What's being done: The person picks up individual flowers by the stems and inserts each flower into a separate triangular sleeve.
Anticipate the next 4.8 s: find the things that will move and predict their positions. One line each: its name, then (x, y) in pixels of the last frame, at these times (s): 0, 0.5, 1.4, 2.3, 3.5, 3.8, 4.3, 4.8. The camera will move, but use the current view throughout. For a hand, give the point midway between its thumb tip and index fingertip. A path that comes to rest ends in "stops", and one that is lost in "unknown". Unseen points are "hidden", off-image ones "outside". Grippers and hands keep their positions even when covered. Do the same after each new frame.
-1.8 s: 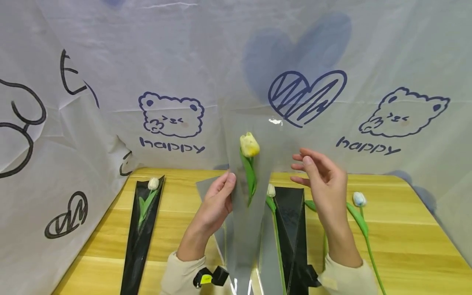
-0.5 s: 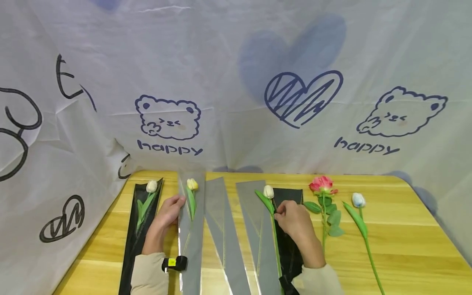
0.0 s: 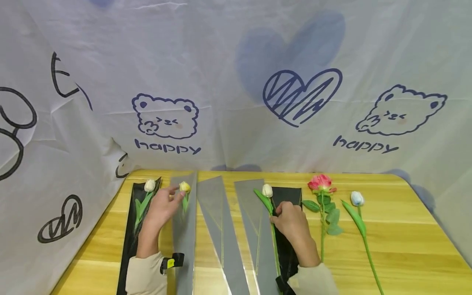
white tulip: (273, 223) (273, 223) (279, 220) (285, 218) (289, 196) (297, 187) (328, 170) (355, 169)
gray triangular sleeve: (221, 234) (224, 235) (223, 238) (231, 231) (239, 235) (242, 235) (242, 239) (241, 241)
left hand: (184, 188) (221, 200) (223, 209) (234, 200) (234, 197) (240, 200) (247, 210) (249, 212)
right hand: (270, 213) (270, 214) (275, 210) (279, 202) (285, 185) (294, 177) (323, 165) (348, 165)

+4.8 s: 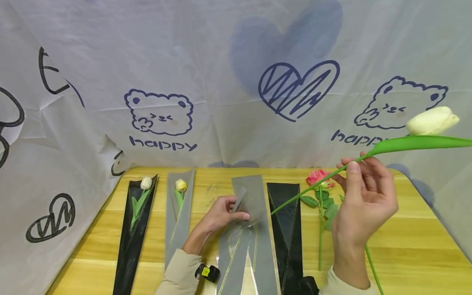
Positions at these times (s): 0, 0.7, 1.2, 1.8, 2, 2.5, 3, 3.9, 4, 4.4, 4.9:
white tulip: (353, 163) (299, 169) (281, 176) (264, 188) (262, 190) (267, 189) (271, 196) (269, 201) (269, 201) (268, 199) (261, 205)
gray triangular sleeve: (236, 239) (239, 241) (239, 239) (241, 233) (239, 233) (237, 233) (235, 233) (245, 232) stops
left hand: (246, 210) (249, 207) (250, 206) (253, 197) (253, 197) (254, 200) (257, 204) (249, 193) (247, 193) (244, 192) (244, 189)
right hand: (346, 159) (296, 165) (280, 170) (263, 180) (261, 182) (281, 169) (284, 169) (279, 172) (279, 172) (275, 175) (269, 179)

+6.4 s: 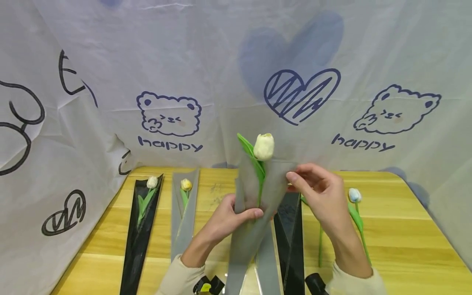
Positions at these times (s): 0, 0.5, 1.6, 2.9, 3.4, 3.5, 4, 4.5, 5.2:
white tulip: (261, 189) (266, 187) (258, 186) (261, 186) (261, 188) (259, 188) (267, 183) (264, 179) (225, 201)
gray triangular sleeve: (252, 224) (262, 220) (255, 215) (253, 216) (257, 215) (253, 212) (267, 206) (261, 202) (220, 227)
left hand: (260, 205) (243, 187) (238, 174) (233, 166) (229, 161) (228, 161) (254, 180) (257, 195) (221, 207)
right hand: (285, 175) (286, 169) (286, 158) (279, 165) (278, 150) (278, 150) (283, 145) (307, 143) (329, 181)

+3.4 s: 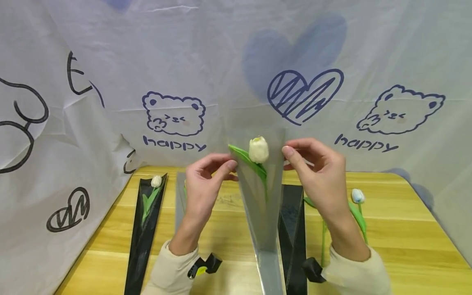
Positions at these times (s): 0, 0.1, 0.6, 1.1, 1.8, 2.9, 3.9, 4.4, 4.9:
white tulip: (265, 186) (262, 186) (272, 178) (275, 172) (235, 198) (236, 189) stops
gray triangular sleeve: (263, 209) (258, 206) (272, 198) (271, 194) (228, 224) (230, 203) stops
gray triangular sleeve: (271, 266) (271, 266) (271, 266) (271, 266) (271, 266) (271, 266) (261, 215) (265, 218) (265, 213)
pink rose: (324, 229) (324, 229) (324, 229) (324, 229) (324, 229) (329, 209) (330, 202) (319, 183) (311, 178)
left hand: (233, 161) (232, 160) (257, 179) (260, 194) (224, 206) (252, 198) (252, 189) (256, 192) (256, 188)
right hand: (281, 150) (282, 150) (287, 145) (311, 143) (332, 181) (319, 196) (320, 194) (314, 175) (310, 171)

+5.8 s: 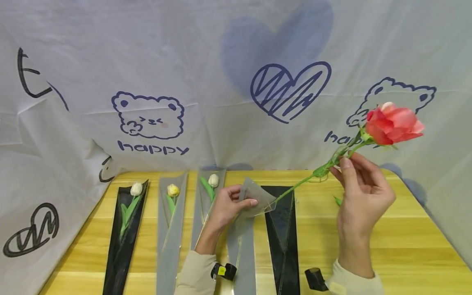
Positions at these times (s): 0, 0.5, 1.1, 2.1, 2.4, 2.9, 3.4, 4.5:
gray triangular sleeve: (243, 229) (246, 230) (255, 231) (253, 232) (256, 232) (256, 232) (246, 232) (242, 232)
pink rose: (330, 166) (317, 166) (298, 171) (294, 175) (296, 177) (294, 177) (284, 181) (276, 186)
left hand: (252, 196) (261, 194) (270, 193) (271, 195) (274, 200) (272, 196) (267, 192) (263, 190)
right hand: (338, 157) (321, 159) (299, 162) (292, 167) (293, 168) (291, 170) (284, 175) (276, 177)

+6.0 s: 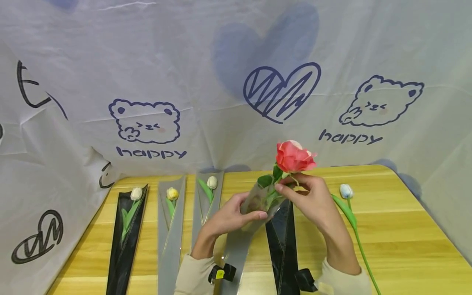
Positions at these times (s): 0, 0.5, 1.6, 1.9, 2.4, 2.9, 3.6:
gray triangular sleeve: (242, 234) (245, 236) (259, 231) (264, 228) (257, 228) (251, 228) (241, 228)
pink rose: (274, 188) (271, 196) (265, 187) (268, 182) (262, 181) (267, 185) (261, 199)
left hand: (265, 206) (271, 205) (255, 184) (244, 178) (237, 176) (239, 176) (242, 179)
right hand: (274, 180) (272, 185) (283, 173) (286, 169) (285, 171) (294, 160) (280, 171)

